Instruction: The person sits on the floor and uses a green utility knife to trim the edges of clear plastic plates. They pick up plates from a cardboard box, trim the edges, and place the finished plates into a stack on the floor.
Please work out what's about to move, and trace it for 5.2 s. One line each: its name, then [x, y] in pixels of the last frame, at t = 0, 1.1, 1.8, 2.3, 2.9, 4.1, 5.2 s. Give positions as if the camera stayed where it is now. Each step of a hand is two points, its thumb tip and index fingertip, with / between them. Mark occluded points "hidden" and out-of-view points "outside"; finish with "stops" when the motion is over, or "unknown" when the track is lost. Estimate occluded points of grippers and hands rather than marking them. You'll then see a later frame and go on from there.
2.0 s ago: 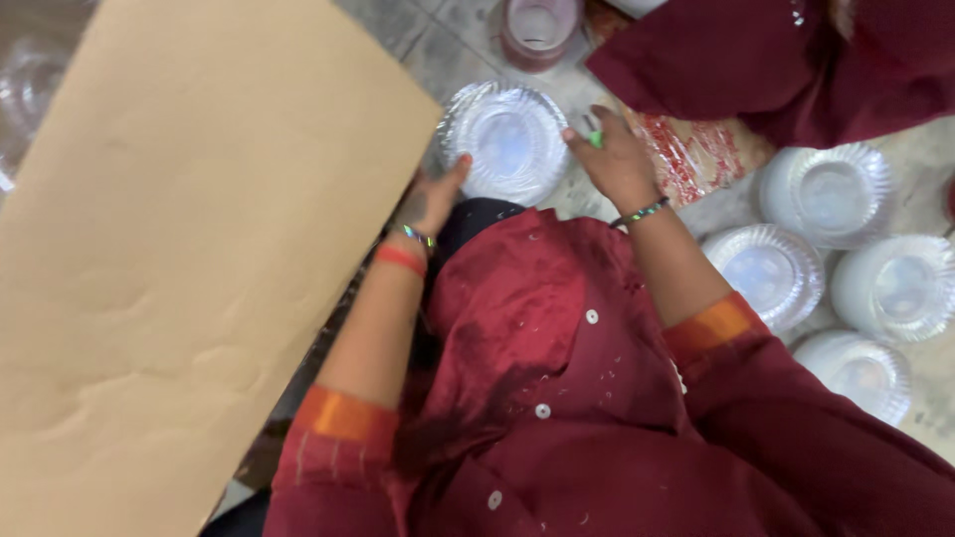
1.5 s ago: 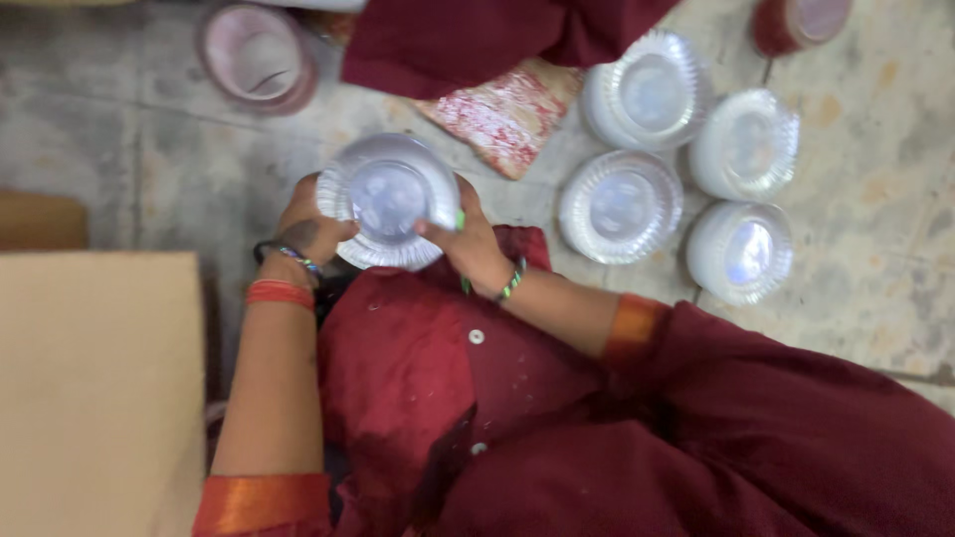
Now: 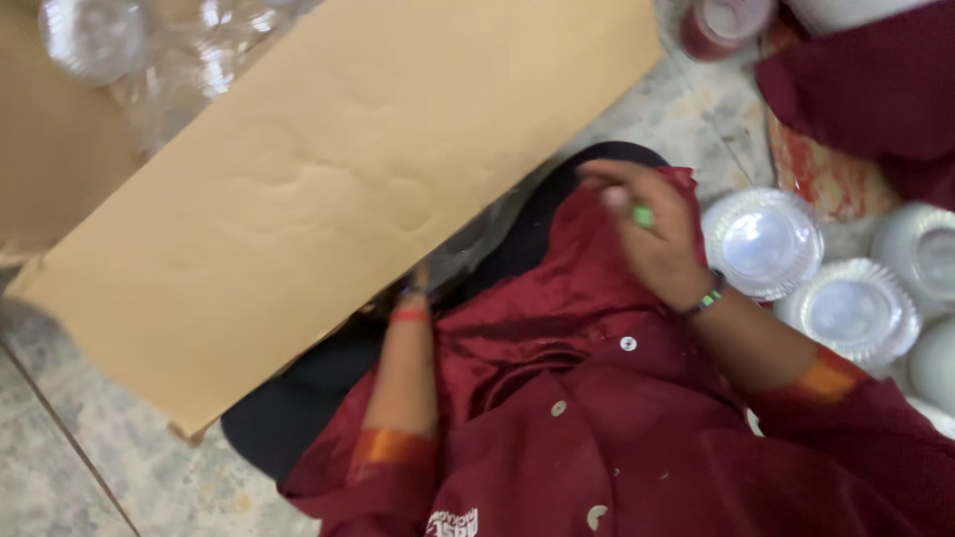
green utility knife: [643, 216] [668, 244] [607, 240] [803, 286] [691, 270] [582, 323] [637, 379]
clear plastic plate: hidden hidden [504, 302] [659, 258] [675, 275] [539, 315] [557, 412]
left hand: [424, 214]/[401, 197] [465, 149]/[448, 134] [470, 308]/[472, 280] [496, 125]/[488, 121] [440, 309]/[445, 300] [483, 260]/[557, 212] [496, 331]/[577, 299]
right hand: [610, 193]/[601, 166] [639, 223]/[619, 207] [587, 246]/[578, 211] [759, 244]/[768, 205] [687, 219]/[663, 215] [549, 321]/[541, 270] [573, 398]/[580, 369]

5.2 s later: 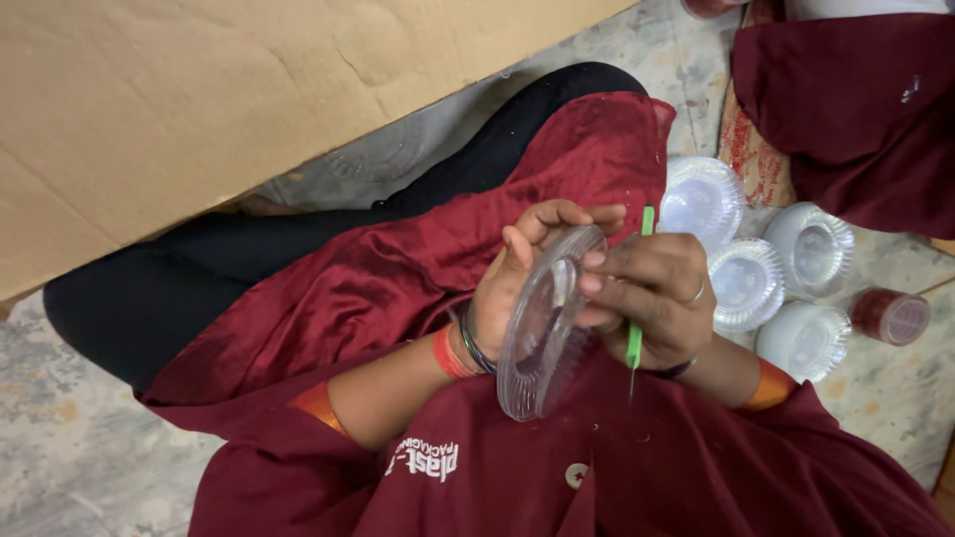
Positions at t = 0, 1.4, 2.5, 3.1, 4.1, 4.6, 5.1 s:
green utility knife: [640, 295] [770, 141] [621, 92] outside outside outside outside
clear plastic plate: [548, 321] [656, 198] [509, 90] outside outside outside outside
large open cardboard box: [224, 97] [224, 97] [224, 97] outside outside stops
left hand: [499, 231]/[581, 217] [542, 203]/[553, 186] [484, 182]/[505, 131] outside outside outside outside
right hand: [568, 308]/[587, 279] [704, 146]/[705, 131] [588, 90]/[566, 53] outside outside outside outside

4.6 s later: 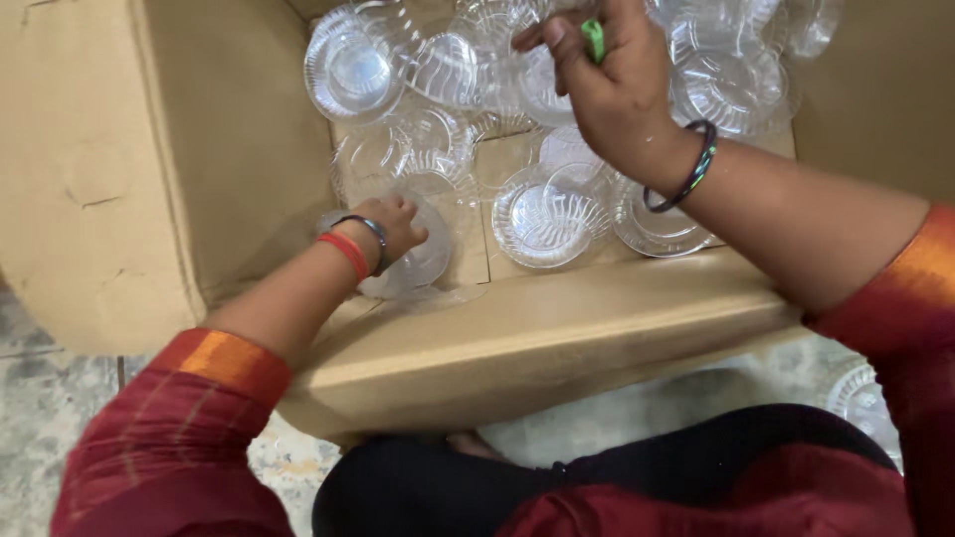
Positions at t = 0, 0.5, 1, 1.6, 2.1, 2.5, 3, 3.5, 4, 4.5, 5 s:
green utility knife: [592, 40] [705, 109] outside outside outside outside outside outside outside outside outside
clear plastic plate: [485, 45] [482, 53] outside hidden hidden hidden hidden hidden hidden hidden hidden
short stack of clear plastic plates: [391, 242] [394, 253] outside outside outside outside outside outside outside outside outside
left hand: [388, 253]/[414, 239] [368, 262]/[379, 249] outside outside outside outside outside outside outside/[716, 527] outside outside
right hand: [552, 18]/outside [698, 59]/[692, 22] outside outside outside outside outside outside outside outside outside

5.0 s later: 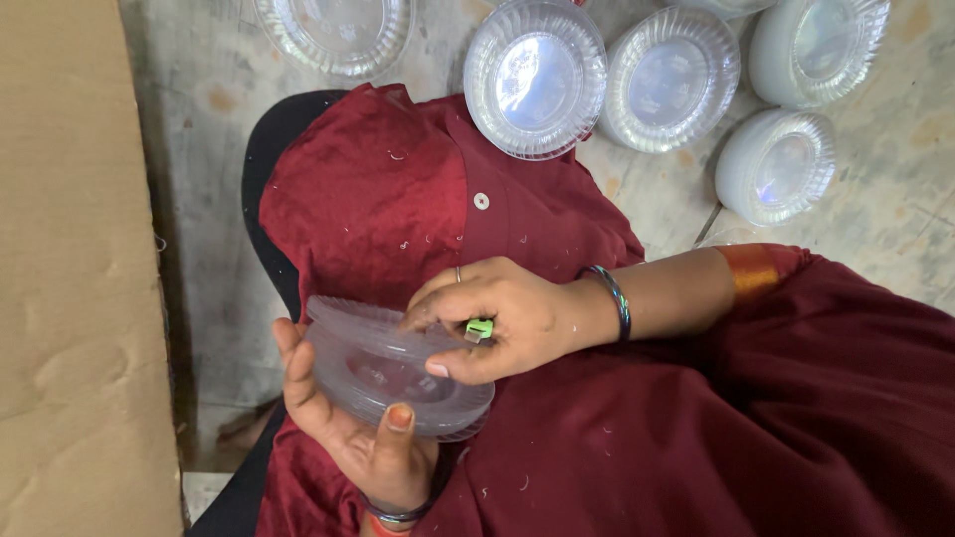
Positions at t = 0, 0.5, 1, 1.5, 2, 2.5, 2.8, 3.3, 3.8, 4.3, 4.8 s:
green utility knife: [477, 330] [516, 290] [530, 355] [545, 29] outside [496, 325] [520, 305] [538, 298] [556, 303] stops
clear plastic plate: hidden hidden hidden [398, 346] [356, 337] [407, 303] [420, 293] [435, 282] stops
short stack of clear plastic plates: [397, 367] [412, 293] [417, 343] outside outside outside stops
left hand: [402, 406]/[307, 352] [365, 444]/[322, 355] [422, 346]/[391, 357] [370, 363]/[300, 320] [338, 378]/[259, 328] [462, 372]/[324, 281] [479, 372]/[348, 268] [490, 365]/[366, 256] [490, 365]/[369, 257] [486, 361]/[363, 267] [484, 361]/[361, 268]
right hand: [440, 371]/[406, 335] [469, 302]/[454, 279] [484, 372]/[456, 322] [475, 11]/outside outside [518, 372]/[409, 255] [515, 343]/[424, 234] [539, 336]/[448, 238] [537, 328]/[457, 238] [550, 336]/[483, 230] [551, 338]/[478, 245]

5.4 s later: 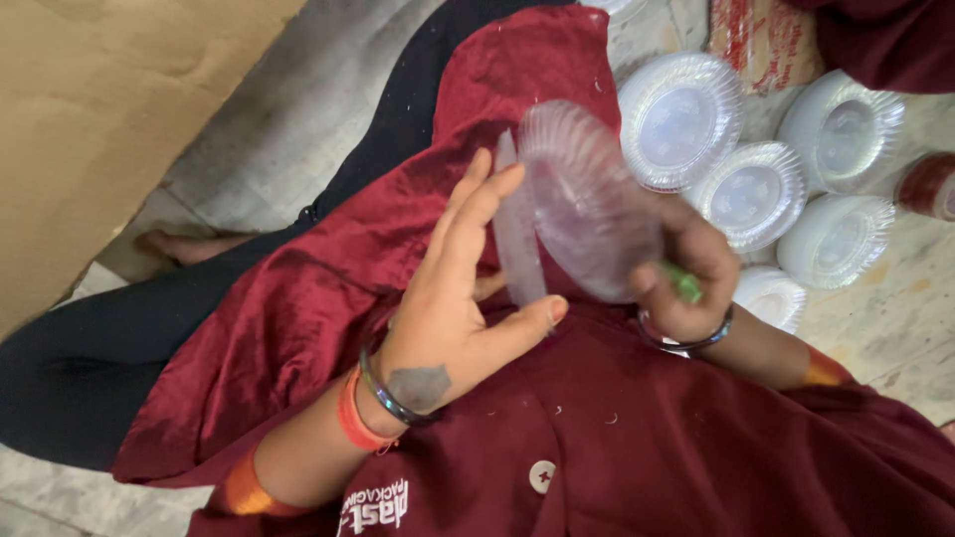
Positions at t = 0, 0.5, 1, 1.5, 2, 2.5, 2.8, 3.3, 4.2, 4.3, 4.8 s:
green utility knife: [680, 280] [823, 8] outside [485, 191] [464, 238] [432, 189] [459, 180] [102, 229] hidden hidden hidden
clear plastic plate: [516, 227] [482, 236] [456, 177] [354, 219] [310, 241] [261, 242] [328, 345] hidden hidden hidden hidden
left hand: [555, 308]/[514, 164] [459, 269]/[424, 156] [415, 233]/[366, 109] [306, 230]/[267, 172] [172, 257]/[194, 166] [170, 234]/[160, 192] [338, 182]/[377, 180] [267, 198]/[309, 203] outside/[39, 175] outside unknown
right hand: [647, 270]/[668, 194] outside outside [431, 236]/[433, 119] [406, 253]/[384, 243] [395, 213]/[386, 135] [458, 156]/[424, 136] [624, 118]/[666, 71] [626, 71]/[707, 17] outside outside

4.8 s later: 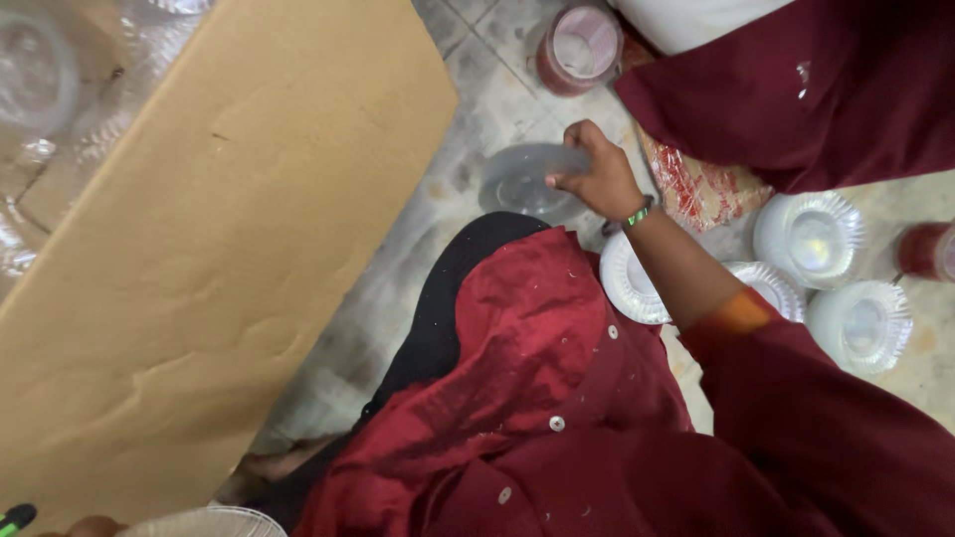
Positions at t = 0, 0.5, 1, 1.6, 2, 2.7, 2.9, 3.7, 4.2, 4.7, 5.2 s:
green utility knife: hidden [39, 507] [292, 323] [238, 343] [403, 161] [401, 296] [389, 300] [355, 178] [350, 160] [335, 297] [350, 337]
clear plastic plate: hidden [224, 527] [405, 469] [263, 498] [280, 191] [262, 266] [246, 272] [222, 245] [174, 287] [196, 355] [218, 353]
short stack of clear plastic plates: [534, 179] [554, 167] [550, 174] stops
clear plastic plate: hidden hidden hidden hidden hidden hidden hidden outside [176, 302] [196, 355] [218, 353]
right hand: [548, 179]/[567, 141] [572, 170]/[588, 140] [508, 179]/[508, 139] [256, 392]/[239, 385] [321, 182]/[336, 131] [327, 258]/[334, 228] [324, 265]/[319, 228] [307, 190]/[285, 144] [311, 183]/[258, 138] [336, 359]/[254, 247] [340, 413]/[262, 292]

